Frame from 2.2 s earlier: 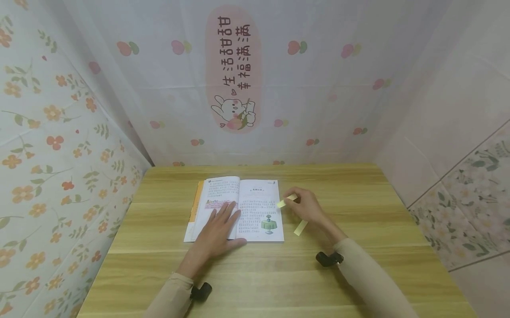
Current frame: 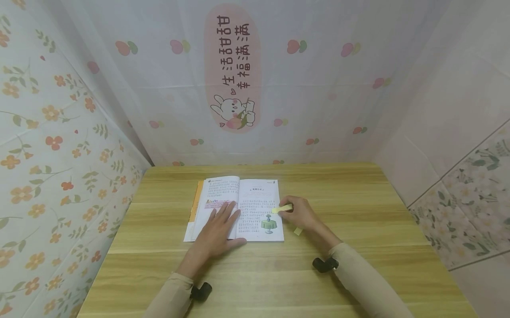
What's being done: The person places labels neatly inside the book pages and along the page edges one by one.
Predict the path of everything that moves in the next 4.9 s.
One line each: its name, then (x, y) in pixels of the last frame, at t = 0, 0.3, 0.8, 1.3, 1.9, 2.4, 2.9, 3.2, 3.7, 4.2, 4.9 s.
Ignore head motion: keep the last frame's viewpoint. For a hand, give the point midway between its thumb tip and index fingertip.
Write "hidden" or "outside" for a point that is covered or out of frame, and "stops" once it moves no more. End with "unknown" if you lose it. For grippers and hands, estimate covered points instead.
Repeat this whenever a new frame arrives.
right hand: (282, 211) (283, 211) (283, 212) (280, 219) (277, 223) (277, 223) (274, 223) (275, 223) (276, 223) (281, 222) (290, 217)

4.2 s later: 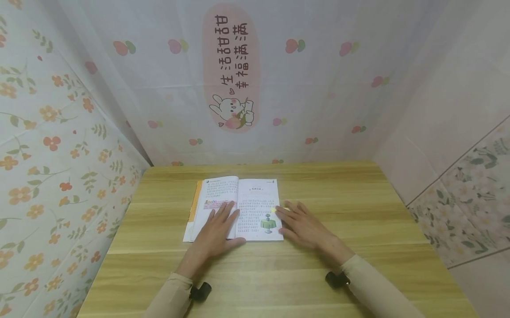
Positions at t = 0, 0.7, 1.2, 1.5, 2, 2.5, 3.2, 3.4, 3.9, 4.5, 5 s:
yellow sticky label: (281, 208) (282, 210) (282, 210) (282, 210) (282, 210) (282, 210) (282, 210) (282, 210) (282, 210) (279, 201) (268, 195)
right hand: (280, 222) (289, 216) (289, 231) (278, 240) (278, 241) (278, 240) (279, 239) (281, 240) (281, 233) (274, 223) (267, 220)

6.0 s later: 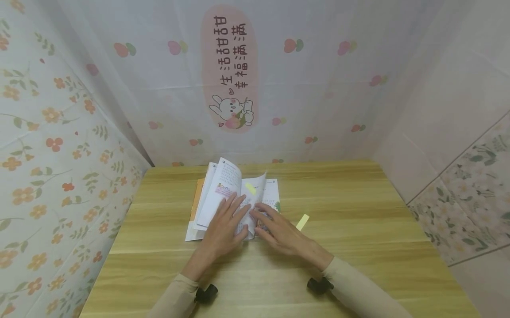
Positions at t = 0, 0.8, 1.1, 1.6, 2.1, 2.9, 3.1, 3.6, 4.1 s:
yellow sticky label: (250, 188) (206, 188) (198, 196) (194, 210) stops
right hand: (256, 222) (250, 231) (253, 233) (271, 229) (296, 223) (305, 220) stops

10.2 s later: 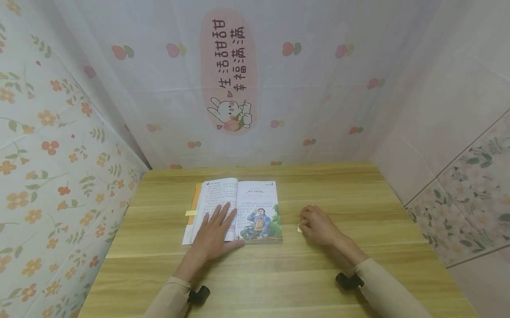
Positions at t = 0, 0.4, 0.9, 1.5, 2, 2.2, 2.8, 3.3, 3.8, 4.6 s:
yellow sticky label: hidden hidden hidden hidden (301, 222) (301, 222) (300, 223) (299, 225) (300, 220) (299, 211)
right hand: (305, 227) (305, 227) (303, 224) (305, 229) (303, 225) (304, 225) (303, 229) (302, 227) (302, 221) (297, 213)

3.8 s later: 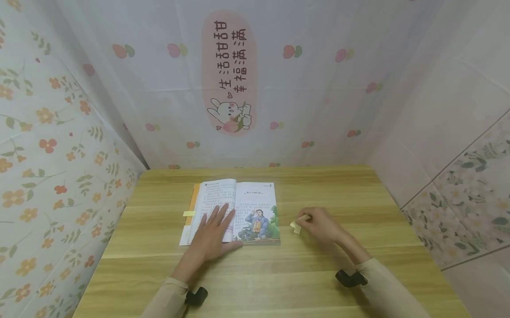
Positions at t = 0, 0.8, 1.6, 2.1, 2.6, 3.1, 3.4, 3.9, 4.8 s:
yellow sticky label: (298, 222) (297, 212) (287, 211) (282, 208) (280, 207) stops
right hand: (300, 222) (295, 214) (285, 213) (280, 211) (277, 210) stops

